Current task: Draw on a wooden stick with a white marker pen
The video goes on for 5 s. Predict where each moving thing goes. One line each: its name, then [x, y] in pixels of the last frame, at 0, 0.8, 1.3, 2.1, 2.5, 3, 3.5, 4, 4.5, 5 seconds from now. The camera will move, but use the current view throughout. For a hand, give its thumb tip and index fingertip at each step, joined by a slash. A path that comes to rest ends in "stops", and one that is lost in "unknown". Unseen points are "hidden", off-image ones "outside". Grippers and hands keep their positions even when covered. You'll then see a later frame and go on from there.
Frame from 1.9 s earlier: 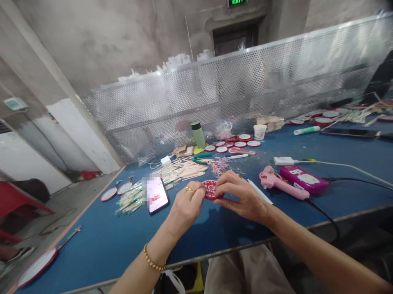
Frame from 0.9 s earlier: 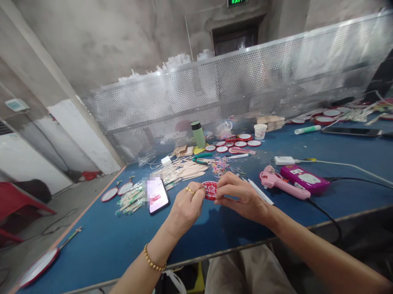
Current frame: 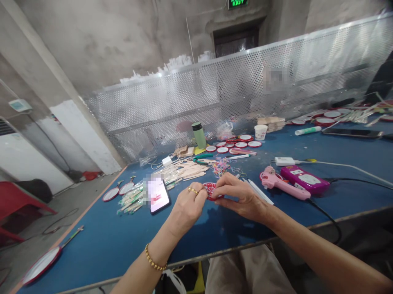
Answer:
round red-rimmed fan disc: [211, 191] [214, 191] [213, 192] [215, 191] [214, 192] [214, 190] [213, 191] [212, 194] [200, 188] [198, 187]
left hand: [203, 193]/[208, 198] [203, 194]/[208, 199] [202, 193]/[210, 197] [211, 195]/[207, 194] [211, 194]/[207, 193] [211, 186]/[212, 187] [214, 191]/[211, 188] [209, 184]/[209, 190] [194, 186]/[195, 191] [198, 158]/[197, 162]
right hand: [215, 200]/[211, 199] [215, 204]/[212, 192] [216, 204]/[216, 194] [221, 175]/[221, 186] [219, 185]/[216, 187] [222, 184]/[217, 186] [221, 185]/[216, 186] [220, 187]/[214, 189] [216, 186]/[215, 186] [216, 190]/[212, 190]

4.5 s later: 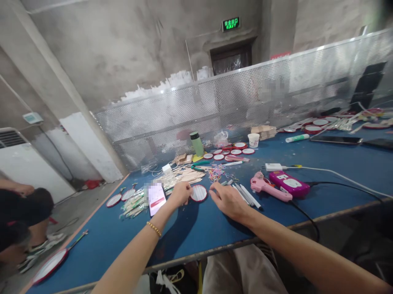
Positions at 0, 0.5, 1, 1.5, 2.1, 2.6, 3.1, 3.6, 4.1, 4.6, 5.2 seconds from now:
flat wooden stick: hidden hidden hidden hidden [210, 190] [212, 195] [213, 195] [213, 195] [214, 196] [213, 196] [216, 202]
white marker pen: hidden hidden hidden hidden hidden hidden hidden hidden hidden [260, 177] [233, 187]
left hand: [192, 192]/[193, 197] [196, 165]/[196, 169] unknown
right hand: [211, 192]/[210, 191] [210, 194]/[207, 195] [209, 199]/[207, 199] [209, 200]/[208, 202] [248, 184]/[244, 187] [252, 184]/[251, 187] [256, 195]/[258, 200] [238, 198]/[239, 202] [234, 201]/[238, 205] [251, 174]/[256, 179] [214, 180]/[219, 184]

